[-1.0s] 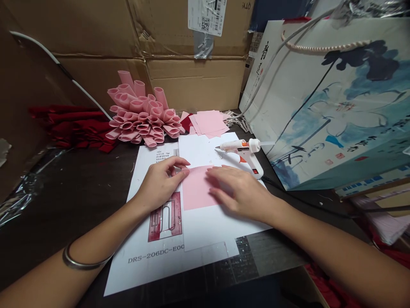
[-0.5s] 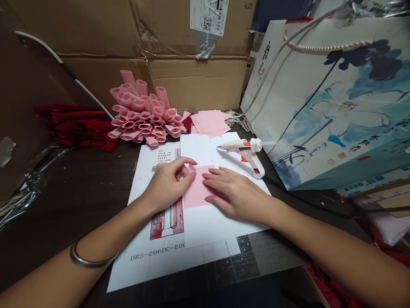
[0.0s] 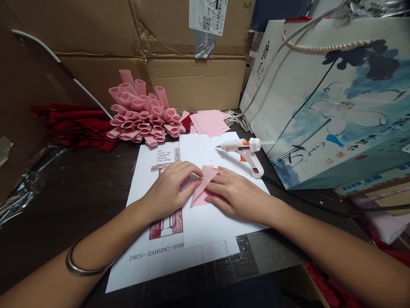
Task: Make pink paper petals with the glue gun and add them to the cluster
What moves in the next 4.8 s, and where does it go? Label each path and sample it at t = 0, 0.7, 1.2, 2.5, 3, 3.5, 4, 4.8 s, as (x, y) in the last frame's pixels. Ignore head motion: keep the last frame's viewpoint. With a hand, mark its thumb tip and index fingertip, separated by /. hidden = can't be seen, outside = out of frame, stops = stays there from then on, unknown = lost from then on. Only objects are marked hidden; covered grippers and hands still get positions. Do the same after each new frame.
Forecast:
left hand: (199, 182)/(203, 178) (199, 188)/(195, 181) (199, 188)/(204, 178) (205, 198)/(208, 178) (205, 197)/(207, 177) (206, 198)/(208, 178) (208, 198)/(207, 176) (212, 210)/(208, 175)
right hand: (208, 198)/(203, 193) (211, 195)/(207, 188) (212, 193)/(210, 187) (217, 192)/(208, 184) (218, 190)/(214, 186) (218, 192)/(215, 188) (225, 182)/(219, 185) (214, 203)/(205, 198)

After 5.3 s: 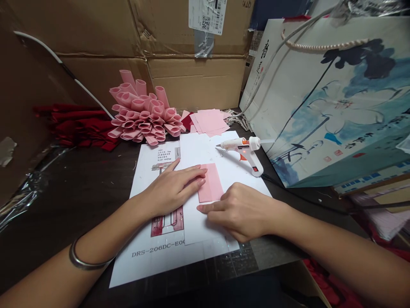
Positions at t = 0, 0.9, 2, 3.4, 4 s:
left hand: (204, 182)/(211, 174) (207, 197)/(209, 174) (210, 199)/(205, 171) (209, 203)/(206, 187) (208, 202)/(209, 183)
right hand: (223, 218)/(215, 221) (210, 197)/(199, 195) (203, 188)/(199, 188) (252, 167)/(267, 145) (240, 157)/(242, 165)

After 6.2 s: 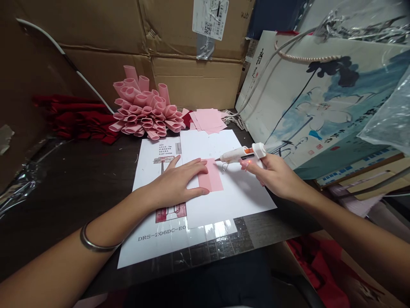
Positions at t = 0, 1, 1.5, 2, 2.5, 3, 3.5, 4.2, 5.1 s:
white hot glue gun: (249, 157) (255, 176) (254, 175) (254, 174) (247, 168) (247, 154) (245, 145) stops
right hand: (243, 161)/(243, 170) (251, 184)/(259, 195) (250, 184)/(273, 195) (249, 182)/(271, 192) (243, 176)/(249, 182) (239, 157)/(236, 160) (237, 153)/(239, 148) (217, 159)/(226, 171) (214, 175)/(204, 166)

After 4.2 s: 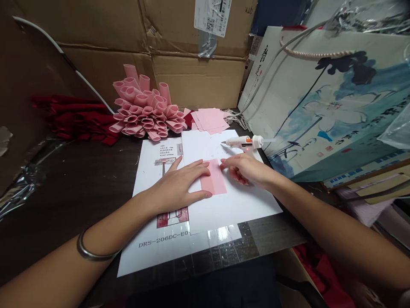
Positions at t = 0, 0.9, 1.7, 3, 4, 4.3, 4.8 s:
left hand: (210, 195)/(211, 177) (211, 193)/(204, 174) (198, 184)/(200, 178) (198, 179)/(208, 169) (202, 185)/(207, 170) (202, 182)/(205, 173) (207, 182)/(205, 172)
right hand: (219, 161)/(229, 174) (216, 178)/(206, 168) (207, 184)/(198, 169) (208, 199)/(201, 181) (209, 222)/(206, 196) (209, 219)/(206, 199) (209, 221)/(207, 199)

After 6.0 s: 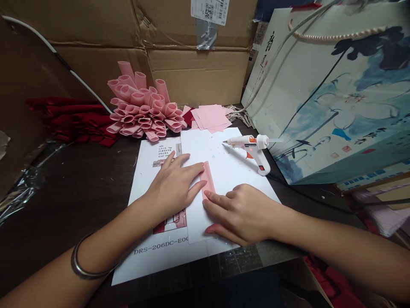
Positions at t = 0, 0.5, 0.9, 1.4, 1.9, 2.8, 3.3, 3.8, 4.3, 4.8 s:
pink paper sheet: (207, 181) (207, 182) (207, 182) (208, 186) (208, 170) (206, 165) (208, 164) (209, 164) (209, 162) (211, 167)
left hand: (203, 179)/(203, 171) (203, 187)/(210, 171) (202, 183)/(211, 168) (201, 170)/(202, 168) (194, 159)/(192, 161) (195, 159)/(193, 166) (195, 158)/(198, 165) (191, 159)/(198, 161) (196, 163)/(200, 169) (196, 166)/(202, 172)
right hand: (207, 232)/(207, 205) (208, 240)/(214, 218) (211, 189)/(218, 190) (209, 187)/(217, 188) (213, 176)/(216, 184) (215, 171)/(215, 178) (219, 170)/(223, 178) (222, 167)/(221, 173) (221, 166)/(216, 164) (216, 178)/(208, 162)

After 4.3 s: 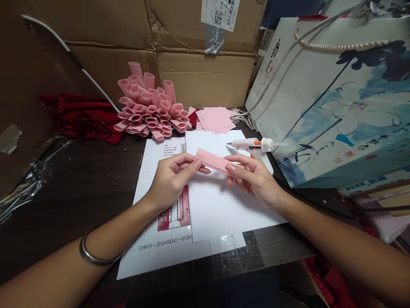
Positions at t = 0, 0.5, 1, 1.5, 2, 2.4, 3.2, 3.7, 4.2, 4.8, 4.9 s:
pink paper sheet: (215, 162) (217, 167) (214, 172) (219, 179) (215, 183) (212, 180) (217, 177) (209, 195) (209, 205) (222, 192) (223, 191)
left hand: (203, 163)/(206, 169) (203, 165)/(208, 171) (204, 166)/(209, 172) (202, 167)/(207, 173) (206, 165)/(208, 168) (207, 166)/(210, 170) (215, 178)/(212, 186) (219, 184)/(218, 196) (222, 190)/(220, 205) (223, 185)/(226, 196) (222, 186)/(227, 195)
right hand: (227, 166)/(221, 164) (222, 178)/(213, 162) (221, 182)/(205, 168) (223, 180)/(216, 181) (218, 196)/(229, 203) (217, 197)/(219, 214) (231, 163)/(230, 182) (219, 179)/(222, 195) (219, 182)/(235, 196) (235, 170)/(251, 191) (235, 170)/(251, 190)

